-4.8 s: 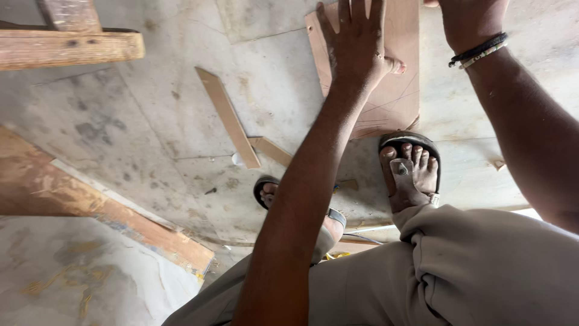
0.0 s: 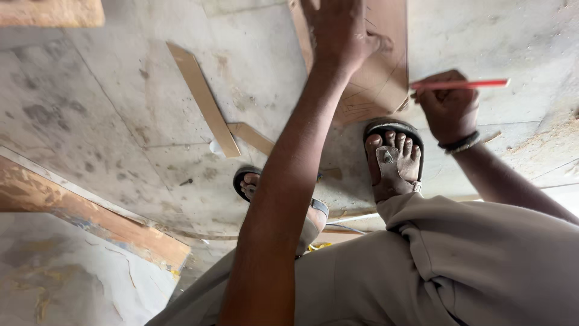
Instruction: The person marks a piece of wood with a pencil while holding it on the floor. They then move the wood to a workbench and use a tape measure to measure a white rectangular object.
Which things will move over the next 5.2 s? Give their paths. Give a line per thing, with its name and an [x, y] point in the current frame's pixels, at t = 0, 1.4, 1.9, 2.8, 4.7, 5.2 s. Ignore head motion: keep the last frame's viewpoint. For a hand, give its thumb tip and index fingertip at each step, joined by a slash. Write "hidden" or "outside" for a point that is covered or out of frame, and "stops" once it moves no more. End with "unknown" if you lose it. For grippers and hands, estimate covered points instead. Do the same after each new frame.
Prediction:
red pencil: [460, 84] outside [484, 6] [488, 58] outside outside
right hand: [425, 82]/[425, 84] [446, 1]/[443, 5] [441, 15]/[439, 21] [447, 52]/[442, 57] outside outside

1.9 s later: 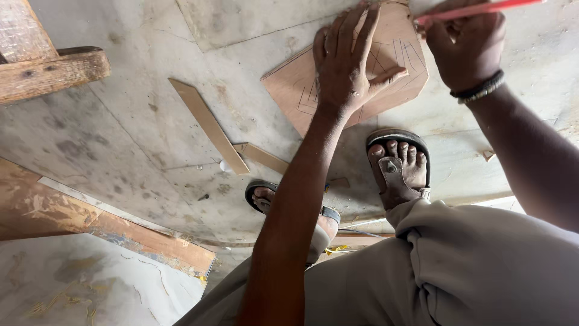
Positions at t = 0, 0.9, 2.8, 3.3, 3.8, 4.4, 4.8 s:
plywood piece with drawn lines: [351, 76] [349, 75] [346, 60] [347, 61] [346, 61] [344, 61] [350, 47]
red pencil: [479, 9] [488, 62] outside outside outside outside outside
left hand: [407, 71]/[372, 9] [409, 70]/[366, 6] [401, 81]/[363, 17] [401, 82]/[363, 18] [401, 81]/[362, 18] [401, 71]/[360, 13] [407, 33]/[337, 1]
right hand: [434, 21]/[432, 28] [444, 58]/[440, 62] outside/[427, 4] outside/[425, 1] outside/[428, 13] [438, 1]/[427, 12] outside

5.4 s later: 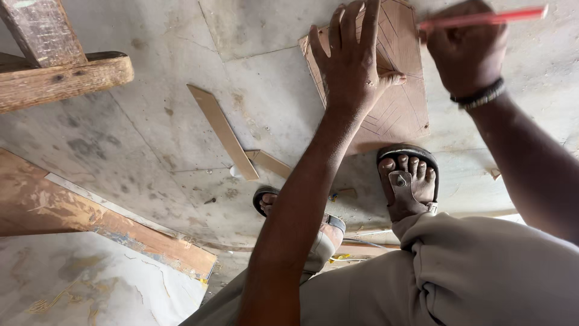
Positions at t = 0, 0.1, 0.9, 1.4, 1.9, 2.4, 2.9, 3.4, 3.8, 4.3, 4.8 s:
plywood piece with drawn lines: [371, 76] [371, 75] [372, 77] [371, 75] [371, 76] [370, 77] [367, 77] [369, 75] [349, 83] [342, 82] [341, 83]
red pencil: [483, 18] [481, 42] [480, 16] [478, 25] [477, 34] [482, 79] [480, 106] [484, 118] [496, 88] [480, 78] [485, 80]
left hand: [404, 79]/outside [406, 80]/outside [406, 78]/[371, 7] [406, 77]/[371, 7] [405, 76]/[369, 8] [407, 74]/[366, 12] [404, 74]/[360, 14] [403, 68]/[355, 15] [363, 67]/[291, 34] [416, 120]/[364, 63] [417, 121]/[366, 64]
right hand: [434, 23]/[430, 29] [435, 35]/[433, 42] [440, 22]/[431, 33] [439, 30]/[433, 36] [437, 45]/[433, 49] [437, 81]/[439, 82] [442, 102]/[444, 100] [447, 116]/[449, 115] [450, 87]/[451, 88] [441, 91]/[442, 87] [443, 92]/[445, 88]

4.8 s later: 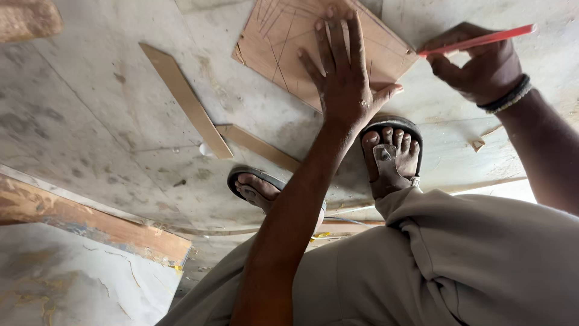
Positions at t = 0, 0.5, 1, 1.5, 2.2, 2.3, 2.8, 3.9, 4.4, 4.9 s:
plywood piece with drawn lines: [321, 43] [315, 48] [321, 23] [356, 69] [357, 69] [356, 69] [357, 68] [350, 67] [348, 72] [346, 62]
red pencil: [476, 41] [475, 36] outside outside outside outside outside [489, 13] [494, 39] [490, 70]
left hand: [402, 89]/[350, 17] [402, 88]/[347, 22] [413, 25]/outside [400, 43]/[353, 14] [401, 41]/[354, 12] [402, 41]/[355, 12] [402, 41]/[353, 12] [401, 43]/[351, 10] [401, 43]/[344, 7] [384, 23]/[324, 0]
right hand: [431, 55]/[433, 51] [434, 57]/[435, 53] [465, 6]/[465, 9] outside outside outside outside/[432, 10] [441, 25]/[440, 29] [442, 46]/[445, 50] [450, 76]/[449, 77]

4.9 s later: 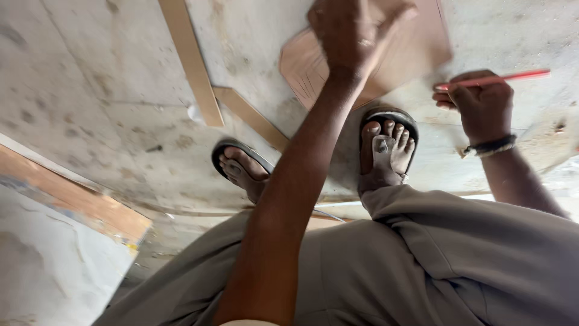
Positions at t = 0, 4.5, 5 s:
red pencil: [492, 80] [489, 67] [479, 95]
right hand: [455, 80]/[454, 82] [450, 64]/[450, 66] [441, 89]/[441, 92]

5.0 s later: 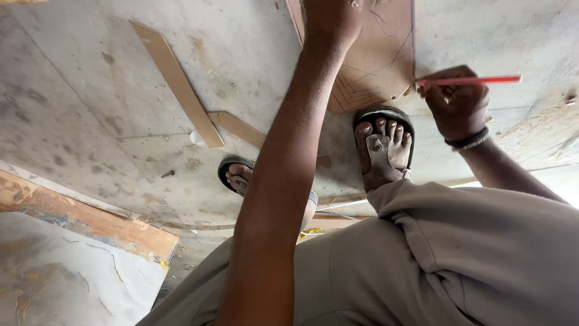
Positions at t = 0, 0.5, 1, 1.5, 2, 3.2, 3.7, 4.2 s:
plywood piece with drawn lines: hidden [353, 2] [366, 28] [359, 39] [359, 43] [357, 43] [357, 43] [357, 2]
red pencil: [469, 81] [484, 40] outside outside outside outside outside outside
right hand: [428, 80]/[429, 83] [441, 35]/[441, 36] outside outside outside outside [460, 18]/[459, 20] [462, 12]/[459, 17]

